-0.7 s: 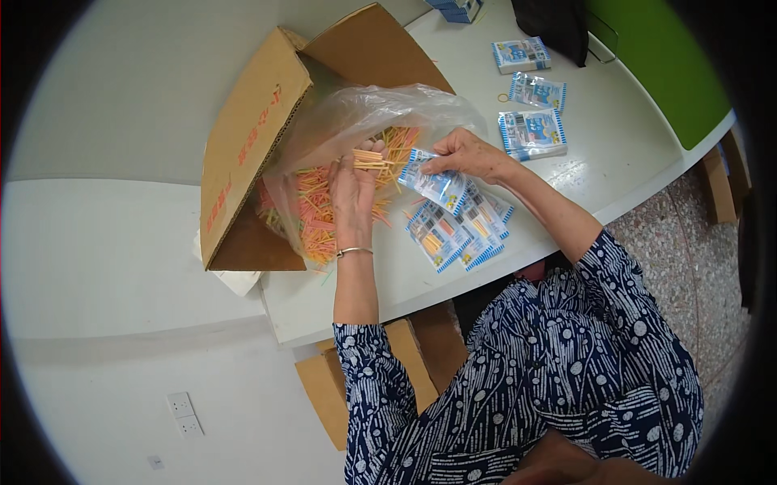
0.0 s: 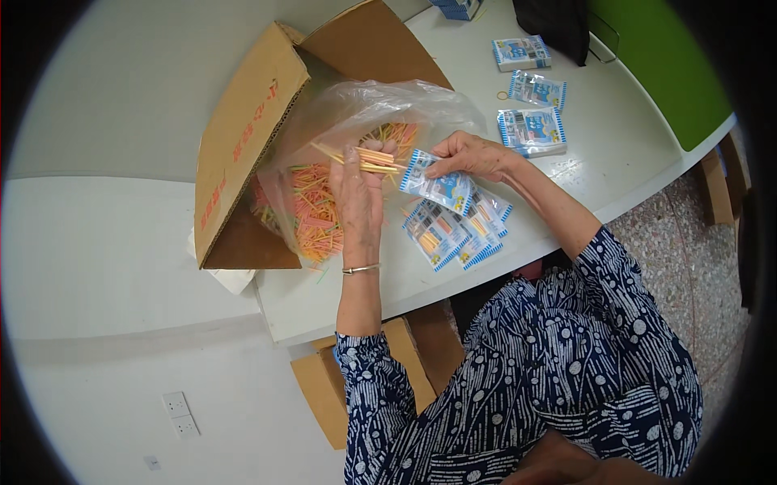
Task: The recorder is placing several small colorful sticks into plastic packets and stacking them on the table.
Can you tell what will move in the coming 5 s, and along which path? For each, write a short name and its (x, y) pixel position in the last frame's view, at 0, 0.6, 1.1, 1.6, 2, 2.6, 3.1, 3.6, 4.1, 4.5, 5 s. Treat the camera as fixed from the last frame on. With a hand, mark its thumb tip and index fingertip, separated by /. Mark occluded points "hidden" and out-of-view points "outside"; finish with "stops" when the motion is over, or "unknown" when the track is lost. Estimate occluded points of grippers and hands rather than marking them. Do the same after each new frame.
blue and white plastic packet: (437, 181) (442, 187) (442, 190) (440, 186) (442, 187) (407, 161) (417, 168) (428, 181) (431, 225) (435, 246) (435, 246)
bunch of orange and yellow sticks: (369, 160) (373, 161) (373, 163) (377, 168) (383, 167) (375, 144) (420, 172) (433, 189) (432, 229) (436, 251) (436, 251)
left hand: (351, 146)/(360, 140) (356, 147)/(363, 144) (357, 150)/(366, 146) (368, 160)/(379, 155) (380, 159)/(395, 155) (350, 141)/(352, 130) (393, 148)/(394, 135) (415, 170)/(407, 144) (427, 218)/(421, 193) (392, 141)/(383, 133) (409, 135)/(399, 117)
right hand: (428, 175)/(432, 179) (437, 175)/(446, 182) (436, 178)/(442, 187) (433, 173)/(436, 184) (432, 176)/(432, 186) (397, 152)/(388, 152) (402, 147)/(395, 154) (433, 189)/(425, 190) (466, 188)/(464, 173) (522, 125)/(525, 110) (523, 115)/(524, 106)

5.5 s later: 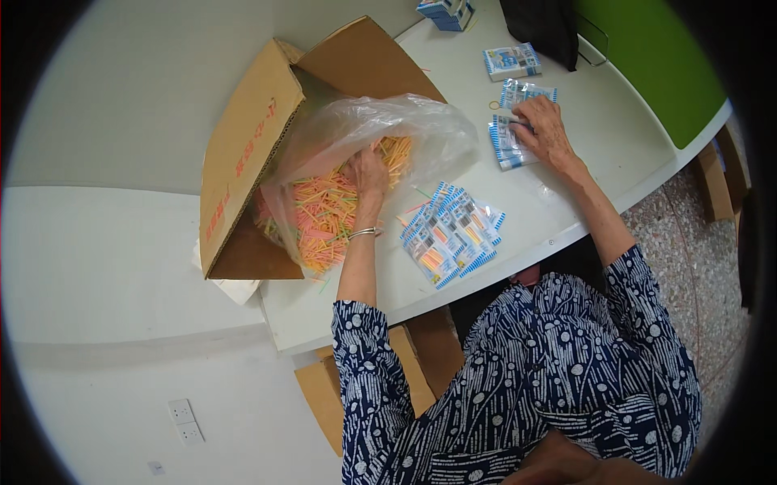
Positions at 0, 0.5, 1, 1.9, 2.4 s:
blue and white plastic packet: (520, 139) (469, 163) (402, 173) (412, 177) (426, 185)
bunch of orange and yellow sticks: hidden (347, 172) (362, 170) (359, 170) (374, 164)
left hand: (374, 150)/(366, 136) (330, 152)/(339, 148) (380, 161)/(383, 157) (342, 159)/(344, 148) (389, 166)/(399, 158)
right hand: (516, 126)/(515, 111) (472, 149)/(475, 155) (409, 156)/(401, 159) (414, 170)/(416, 178) (424, 180)/(420, 185)

